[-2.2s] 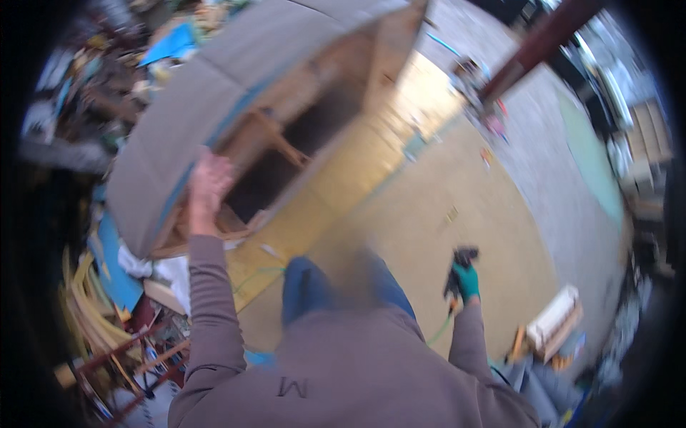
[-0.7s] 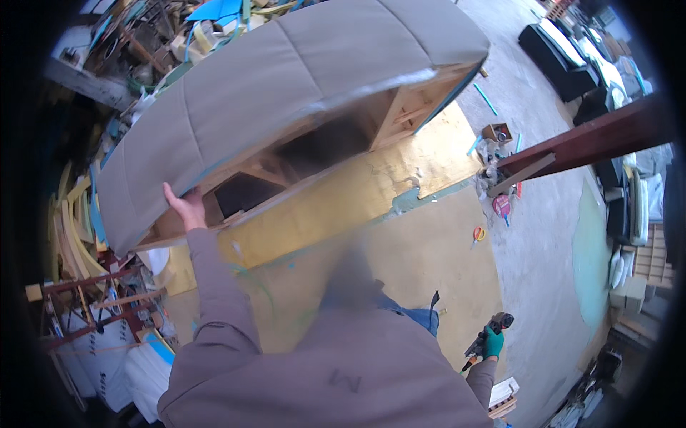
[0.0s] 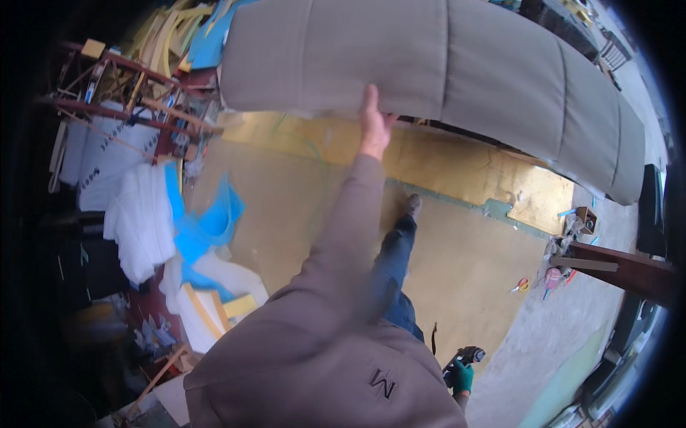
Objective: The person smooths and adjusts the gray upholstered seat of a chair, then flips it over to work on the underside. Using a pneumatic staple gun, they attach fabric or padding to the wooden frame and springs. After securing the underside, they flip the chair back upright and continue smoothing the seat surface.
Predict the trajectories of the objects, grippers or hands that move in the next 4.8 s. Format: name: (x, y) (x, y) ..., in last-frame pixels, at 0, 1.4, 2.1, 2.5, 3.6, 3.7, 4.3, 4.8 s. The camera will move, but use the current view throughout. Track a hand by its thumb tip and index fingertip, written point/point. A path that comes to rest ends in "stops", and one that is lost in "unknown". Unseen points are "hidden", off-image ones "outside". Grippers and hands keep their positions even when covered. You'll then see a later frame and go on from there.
gray upholstered sofa chair: (413, 70) (409, 161) (408, 185) stops
pneumatic staple gun with green hose: (462, 365) (338, 410) (305, 384) (327, 371) (275, 296) (273, 288) (268, 225) (254, 219)
left hand: (369, 86)/(377, 82) (267, 233)/(287, 230) (255, 230)/(258, 231) (226, 257)/(227, 257) (171, 233)/(174, 234) (172, 227)/(176, 229) (182, 136)/(185, 139) (254, 54)/(261, 53)
right hand: (457, 359)/(456, 358) (335, 402)/(336, 403) (304, 378)/(305, 378) (327, 364)/(328, 363) (271, 292)/(279, 294) (268, 284)/(276, 286) (266, 223)/(273, 225) (251, 215)/(263, 224)

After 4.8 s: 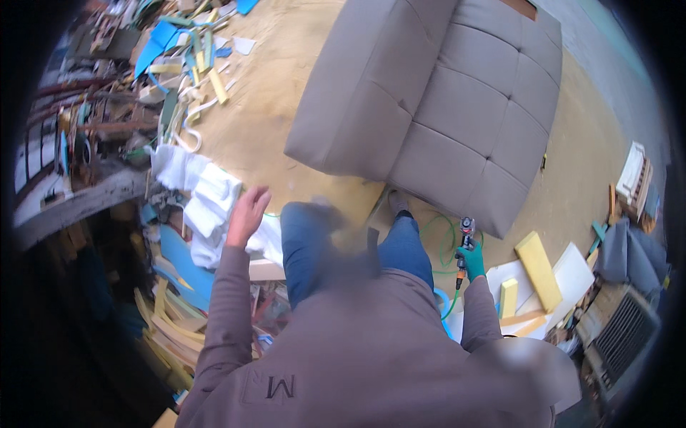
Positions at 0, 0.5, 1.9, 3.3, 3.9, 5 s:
pneumatic staple gun with green hose: (465, 244) (389, 293) (469, 167) stops
left hand: (268, 197)/(267, 190) (345, 113)/(353, 86) (412, 21)/(420, 23) (389, 124)/(386, 119) (411, 96)/(409, 85) (394, 105)/(392, 101)
right hand: (458, 248)/(466, 238) (381, 292)/(398, 291) (393, 142)/(399, 152) (393, 145)/(389, 147) (397, 130)/(392, 135) (405, 129)/(401, 129)

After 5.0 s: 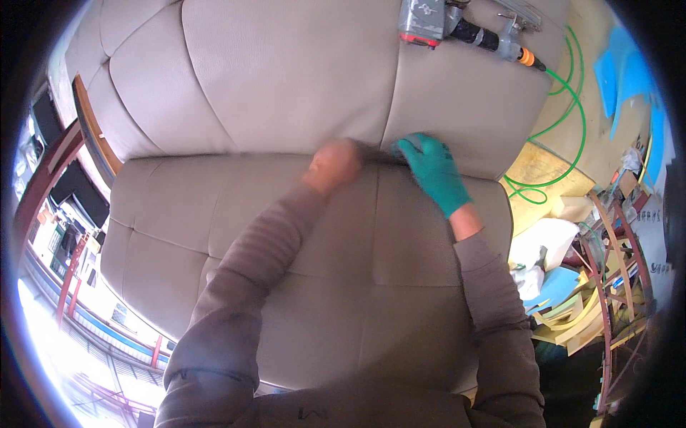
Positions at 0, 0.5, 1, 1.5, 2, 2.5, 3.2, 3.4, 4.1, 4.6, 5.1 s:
left hand: (355, 157)/(349, 158) (315, 151)/(308, 151) (211, 155)/(205, 154) (231, 143)/(216, 145) (219, 146)/(207, 145) (253, 153)/(253, 150) (235, 153)/(235, 151) (246, 149)/(255, 146) (260, 154)/(266, 152) (183, 156)/(186, 155) (211, 115)/(221, 113)
right hand: (398, 149)/(398, 146) (360, 161)/(362, 155) (383, 143)/(379, 154) (272, 142)/(285, 138) (240, 133)/(251, 129) (274, 147)/(287, 148) (285, 163)/(293, 157) (271, 165)/(275, 156) (297, 155)/(304, 151) (317, 139)/(324, 151) (284, 97)/(305, 105)

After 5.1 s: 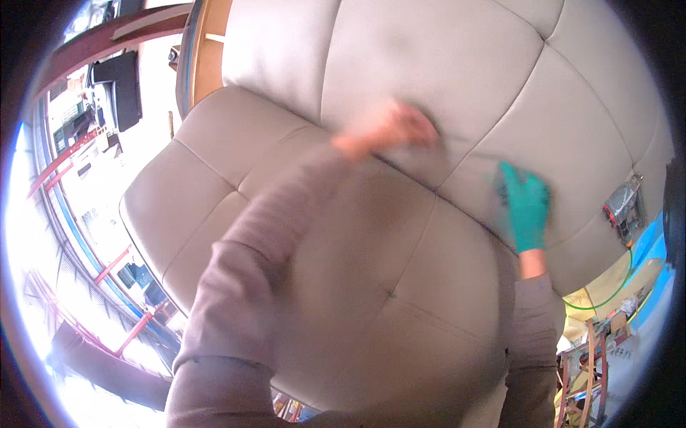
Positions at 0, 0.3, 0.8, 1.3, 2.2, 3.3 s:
left hand: (420, 129)/(425, 133) (361, 90)/(354, 97) (408, 22)/(385, 38) (398, 18)/(376, 31) (399, 175)/(397, 175) (424, 204)/(426, 201)
right hand: (495, 169)/(498, 185) (486, 146)/(488, 159) (509, 93)/(511, 111) (505, 92)/(502, 107) (504, 89)/(499, 104) (501, 261)/(506, 253)

